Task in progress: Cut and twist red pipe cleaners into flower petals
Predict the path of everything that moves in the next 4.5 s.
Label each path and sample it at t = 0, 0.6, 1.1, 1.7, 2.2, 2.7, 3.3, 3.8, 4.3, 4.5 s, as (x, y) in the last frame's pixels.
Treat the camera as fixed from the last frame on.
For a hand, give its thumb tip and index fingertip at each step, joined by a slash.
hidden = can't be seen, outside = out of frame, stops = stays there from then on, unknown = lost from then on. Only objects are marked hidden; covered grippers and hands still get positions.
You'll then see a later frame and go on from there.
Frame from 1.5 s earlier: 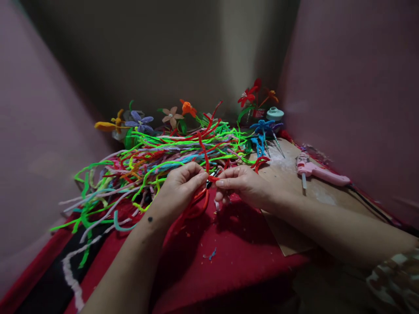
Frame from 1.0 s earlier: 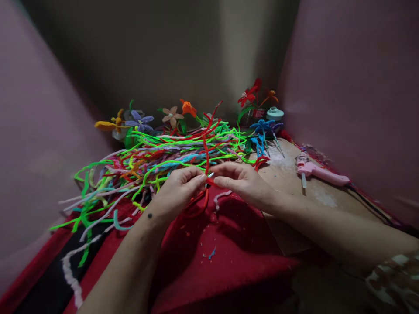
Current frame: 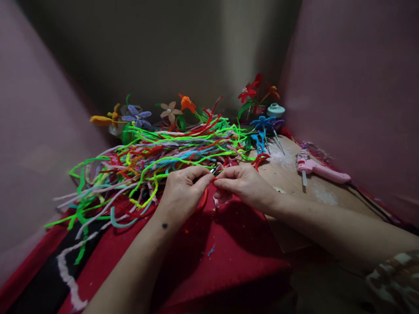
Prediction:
red pipe cleaner: (213, 181) (215, 183) (213, 181) (214, 180) (215, 191) (222, 174) (227, 173) (226, 173) (220, 176) (219, 177)
left hand: (212, 176)/(213, 183) (211, 176)/(213, 181) (214, 171)/(208, 184) (213, 172)/(214, 180) (216, 173)/(214, 183) (220, 172)/(215, 182) (223, 185)/(232, 181) (226, 182)/(234, 183) (215, 183)/(218, 188) (213, 185)/(214, 190)
right hand: (214, 183)/(214, 192) (211, 191)/(213, 195) (213, 189)/(215, 201) (213, 187)/(215, 199) (213, 183)/(210, 194) (217, 171)/(219, 176) (224, 164)/(227, 165) (222, 174)/(227, 173) (220, 182)/(224, 180) (220, 184)/(226, 183)

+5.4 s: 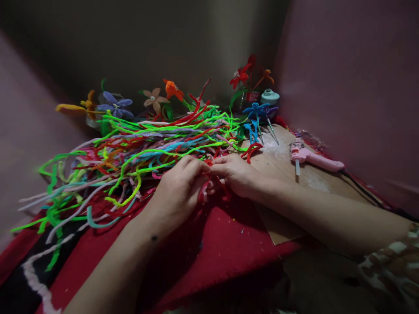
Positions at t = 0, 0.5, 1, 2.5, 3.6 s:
red pipe cleaner: (209, 166) (213, 174) (209, 167) (209, 165) (195, 159)
left hand: (206, 178)/(210, 177) (208, 179)/(211, 169) (210, 174)/(201, 179) (213, 177)/(211, 181) (199, 170)/(196, 172)
right hand: (207, 176)/(209, 175) (206, 175)/(208, 175) (205, 172)/(208, 175) (206, 166)/(210, 167) (205, 161)/(206, 163)

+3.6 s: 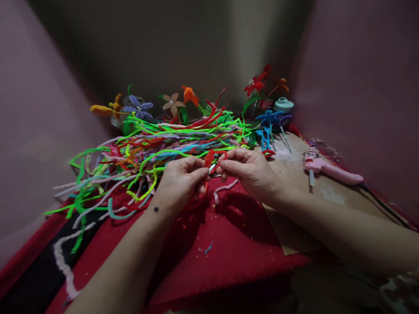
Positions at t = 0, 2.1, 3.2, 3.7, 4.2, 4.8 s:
red pipe cleaner: (211, 160) (215, 163) (216, 171) stops
left hand: (214, 172)/(211, 174) (216, 176)/(217, 174) (217, 178)/(219, 179) (219, 182)/(219, 180) (218, 181)/(218, 187) (213, 182)/(211, 189)
right hand: (221, 163)/(222, 165) (221, 172)/(220, 175) (218, 167)/(221, 169) (213, 183)/(215, 180) (214, 184)/(220, 177) (214, 182)/(220, 178)

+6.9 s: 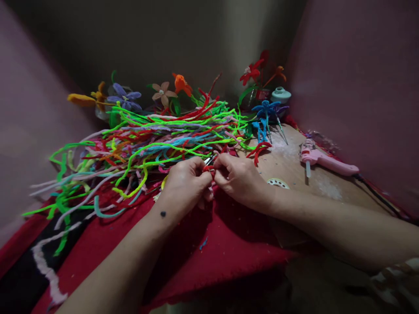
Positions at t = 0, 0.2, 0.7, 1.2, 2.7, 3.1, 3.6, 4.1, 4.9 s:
red pipe cleaner: (210, 170) (208, 166) (206, 163) (209, 160) (204, 178) (208, 173) (207, 173) (211, 187) (210, 184)
left hand: (214, 178)/(212, 178) (213, 175)/(210, 176) (213, 166)/(208, 171) (213, 170)/(211, 175) (207, 169)/(205, 175) (209, 163)/(206, 169) (214, 171)/(208, 175) (213, 173)/(210, 177) (213, 169)/(208, 176)
right hand: (219, 171)/(216, 172) (218, 170)/(213, 170) (211, 171)/(210, 184) (212, 167)/(217, 172) (206, 177)/(211, 183) (206, 179)/(212, 179) (209, 183)/(215, 180) (207, 186)/(209, 187) (207, 181)/(215, 190)

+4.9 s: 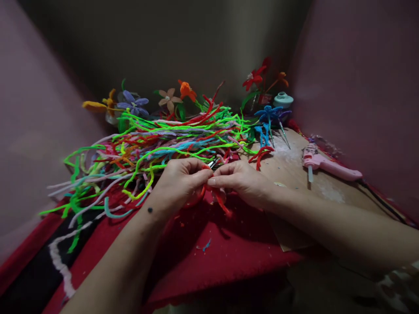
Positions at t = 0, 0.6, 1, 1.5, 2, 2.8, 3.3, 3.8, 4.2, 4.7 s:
red pipe cleaner: (213, 188) (211, 176) (214, 167) (214, 170) (213, 173) (212, 185) hidden (230, 149) (228, 156) (228, 154)
left hand: (216, 173)/(211, 179) (207, 162)/(206, 168) (216, 166)/(211, 168) (213, 176)/(212, 174) (213, 174)/(215, 170) (215, 164)/(213, 169) (184, 148)/(185, 158) (218, 153)/(222, 151) (215, 167)/(220, 172) (212, 164)/(215, 166)
right hand: (210, 185)/(218, 193) (209, 181)/(217, 188) (213, 174)/(220, 180) (217, 179)/(220, 183) (217, 182)/(220, 184) (209, 184)/(221, 193) unknown

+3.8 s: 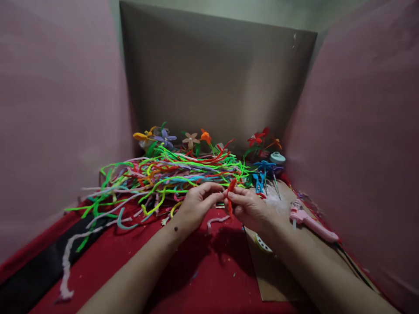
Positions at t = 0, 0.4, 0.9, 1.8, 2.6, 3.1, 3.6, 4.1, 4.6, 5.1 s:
red pipe cleaner: (230, 191) (228, 195) (229, 194) (230, 193) (230, 194) (225, 196) (223, 196) (224, 196) (220, 201) (221, 199)
left hand: (222, 192)/(224, 191) (217, 202)/(220, 207) (216, 199)/(217, 202) (206, 184)/(209, 192) (228, 211)/(225, 215) (226, 202)/(223, 199) (225, 205)/(218, 203) (225, 205)/(222, 207) (223, 208)/(219, 212) (223, 206)/(219, 208)
right hand: (227, 192)/(226, 192) (224, 197)/(224, 200) (223, 197)/(226, 201) (223, 197)/(228, 203) (228, 195)/(229, 198) (225, 198)/(226, 201) (223, 201)/(224, 205) (223, 200)/(222, 202) (227, 195)/(223, 206) (222, 202)/(222, 205)

